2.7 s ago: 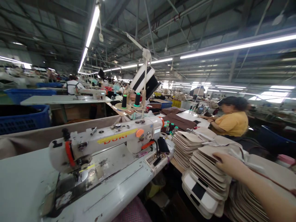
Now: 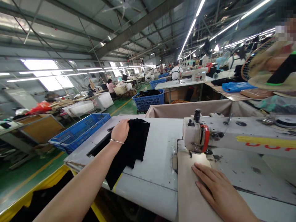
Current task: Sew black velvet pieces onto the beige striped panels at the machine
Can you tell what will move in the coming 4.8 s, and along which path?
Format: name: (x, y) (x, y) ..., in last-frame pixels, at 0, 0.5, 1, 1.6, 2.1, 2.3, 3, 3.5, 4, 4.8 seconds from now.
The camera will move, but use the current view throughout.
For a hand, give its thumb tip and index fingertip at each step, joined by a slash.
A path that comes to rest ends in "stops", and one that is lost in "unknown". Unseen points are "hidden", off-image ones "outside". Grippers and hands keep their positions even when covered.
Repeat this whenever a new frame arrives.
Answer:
beige striped panel: (197, 188) (202, 197) (201, 202) (202, 202) (202, 202) (203, 202) (210, 206) (210, 207) stops
black velvet piece: (118, 151) (163, 197) (156, 198) (158, 198) (155, 194) (145, 171) (176, 199) (178, 199) (176, 200) (171, 190)
left hand: (129, 125)/(131, 121) (166, 159)/(164, 158) (166, 158)/(165, 159) (174, 153)/(176, 155) (173, 164)/(170, 163) (151, 141)/(150, 138) (188, 158)/(186, 157) (188, 158)/(189, 156) (191, 168)/(195, 163) outside
right hand: (199, 184)/(194, 169) (198, 182)/(193, 167) (199, 182)/(193, 167) (199, 181)/(193, 166) (197, 186)/(194, 166) (196, 187)/(193, 167) (202, 179)/(194, 165) (200, 180)/(195, 164) (200, 181)/(195, 166) outside

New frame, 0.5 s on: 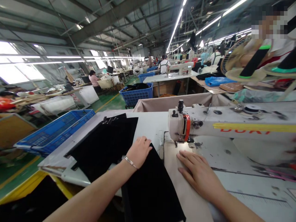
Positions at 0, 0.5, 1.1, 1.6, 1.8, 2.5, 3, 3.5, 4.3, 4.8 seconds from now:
beige striped panel: (185, 182) (184, 186) (185, 186) (185, 186) (185, 186) (191, 188) (191, 189) (191, 190) (192, 191) (192, 188)
black velvet piece: (150, 188) (143, 190) (145, 190) (143, 186) (132, 166) (162, 188) (164, 187) (162, 189) (158, 180) (161, 186)
left hand: (153, 152)/(151, 151) (153, 151)/(152, 152) (160, 146)/(162, 148) (159, 156)/(157, 155) (137, 136)/(136, 133) (173, 149)/(172, 148) (173, 149)/(174, 147) (176, 157)/(179, 153) outside (178, 187)/(185, 172)
right hand: (182, 169)/(178, 157) (182, 169)/(178, 156) (183, 169)/(178, 156) (181, 173)/(178, 156) (180, 174)/(178, 156) (185, 166)/(178, 154) (183, 167)/(179, 154) (183, 168)/(179, 156) outside unknown

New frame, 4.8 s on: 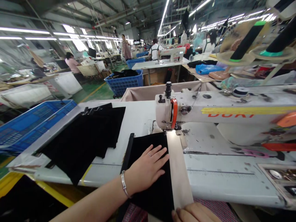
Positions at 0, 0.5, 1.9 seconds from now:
beige striped panel: (177, 173) (175, 158) (172, 135)
black velvet piece: (148, 173) (147, 150) (147, 118)
left hand: (164, 173)/(172, 158) (165, 171)/(171, 160) (161, 142)/(165, 141)

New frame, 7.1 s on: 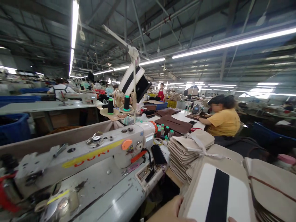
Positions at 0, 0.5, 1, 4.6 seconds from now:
stack of beige striped panels: (220, 191) (160, 198) (111, 204) (97, 190)

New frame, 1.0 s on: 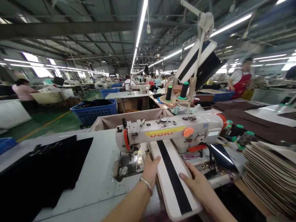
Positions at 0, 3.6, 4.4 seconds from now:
stack of beige striped panels: (172, 176) (162, 160) (162, 160)
black velvet piece: (39, 173) outside (115, 208)
left hand: (161, 158)/(157, 151) (75, 157)/(80, 157) (128, 161)/(128, 162)
right hand: (183, 172)/(183, 161) (133, 177)/(130, 167) (131, 176)/(130, 164)

